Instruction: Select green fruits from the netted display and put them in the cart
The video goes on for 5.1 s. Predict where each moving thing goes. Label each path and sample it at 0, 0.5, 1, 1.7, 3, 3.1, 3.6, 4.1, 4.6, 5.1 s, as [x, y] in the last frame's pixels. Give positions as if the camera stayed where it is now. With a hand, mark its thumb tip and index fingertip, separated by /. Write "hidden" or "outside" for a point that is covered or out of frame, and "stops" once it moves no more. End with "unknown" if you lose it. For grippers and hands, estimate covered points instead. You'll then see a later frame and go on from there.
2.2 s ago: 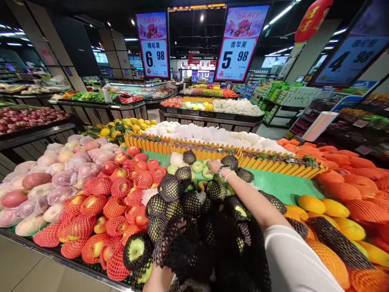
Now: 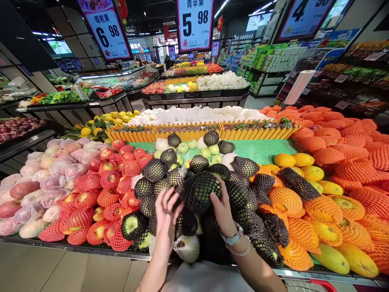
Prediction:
green apple: [205, 191] [186, 197] [185, 203] [184, 202] [184, 199] [185, 199] [187, 204] [182, 205] [186, 201] [189, 201]
black foam net: [199, 193] [186, 196] [184, 203] [184, 202] [182, 200] [183, 199] [187, 204] [182, 205] [186, 201] [189, 201]
left hand: [167, 210]/[166, 190] [170, 196]/[183, 190] [173, 197]/[179, 195] [167, 192]/[174, 188] [168, 192]/[170, 187] [168, 193]/[170, 188] [174, 194]/[179, 190] unknown
right hand: [210, 191]/[210, 176] [197, 200]/[195, 192] [184, 215]/[182, 194] [198, 214]/[188, 199] [201, 226]/[206, 193] [193, 226]/[201, 192] [195, 196]/[196, 184] [177, 210]/[171, 204] [192, 204]/[186, 191] [198, 198]/[191, 191]

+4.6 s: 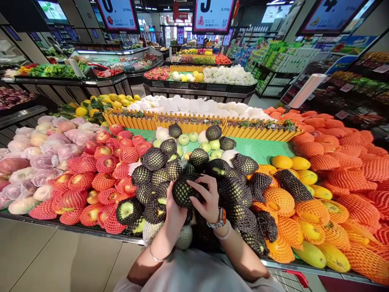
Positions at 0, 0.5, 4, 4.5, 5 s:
green apple: [185, 191] [188, 192] [172, 196] [172, 197] [174, 187]
black foam net: [185, 191] [188, 192] [172, 196] [172, 197] [174, 187]
right hand: [191, 195]/[187, 183] [198, 190]/[192, 182] [171, 223]/[169, 179] [182, 201]/[171, 187] [183, 210]/[185, 165]

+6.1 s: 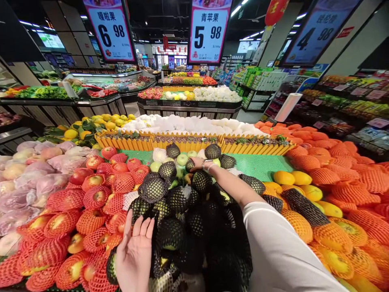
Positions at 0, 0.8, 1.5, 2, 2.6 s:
black foam net: [273, 203] [276, 209] [231, 249] [223, 252] [227, 251]
left hand: [124, 231]/[129, 213] [144, 234]/[145, 226] [216, 254]/[209, 235] [203, 244]/[198, 239] [204, 267]/[208, 260]
right hand: [186, 157]/[188, 157] [277, 209]/[278, 197] [245, 255]/[250, 247] [234, 243]/[232, 219] [237, 244]/[237, 254]

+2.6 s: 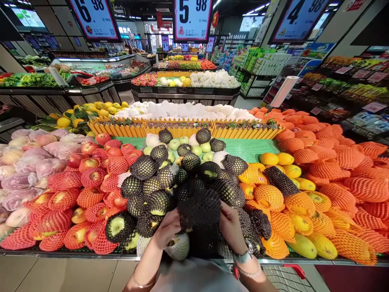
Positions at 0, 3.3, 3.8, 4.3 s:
black foam net: [199, 209] [175, 194] [176, 197] [204, 182]
green apple: [207, 157] [183, 185] [181, 191] [206, 183]
right hand: [211, 207]/[211, 215] [190, 203]/[193, 185] [190, 197]/[188, 176] [217, 186]/[209, 182]

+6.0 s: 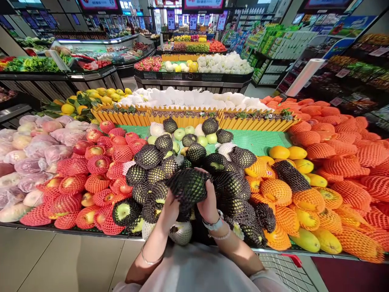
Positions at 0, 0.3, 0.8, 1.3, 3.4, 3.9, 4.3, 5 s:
black foam net: [188, 187] [197, 183] [194, 185] [167, 185] [177, 198] [180, 198] [183, 198] [188, 201]
green apple: [191, 187] [197, 183] [195, 185] [168, 185] [177, 198] [180, 198] [183, 198] [188, 201]
left hand: [182, 187]/[184, 176] [184, 188]/[183, 173] [180, 206]/[170, 174] [155, 186]/[157, 173] [168, 188]/[168, 184] unknown
right hand: [207, 179]/[196, 169] [212, 174]/[201, 171] [207, 174]/[197, 171] [187, 202]/[182, 180] [185, 213]/[176, 187] [224, 208]/[207, 181] [191, 198]/[179, 181] [205, 208]/[195, 190]

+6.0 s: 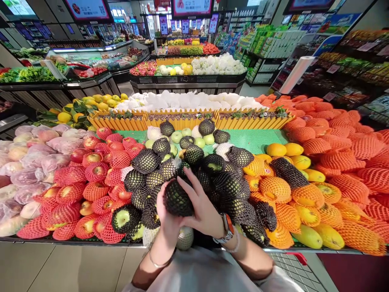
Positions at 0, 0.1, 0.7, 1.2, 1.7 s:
black foam net: [179, 198] [178, 198] [207, 139] [207, 144] [207, 144]
green apple: [179, 198] [178, 198] [207, 139] [207, 144] [207, 144]
left hand: [164, 190]/[167, 186] [165, 190]/[166, 186] [132, 187]/[135, 180] [135, 188]/[137, 188] [137, 189]/[137, 194]
right hand: [177, 226]/[174, 179] [172, 227]/[174, 179] [208, 146]/[204, 135] [203, 145]/[203, 139] unknown

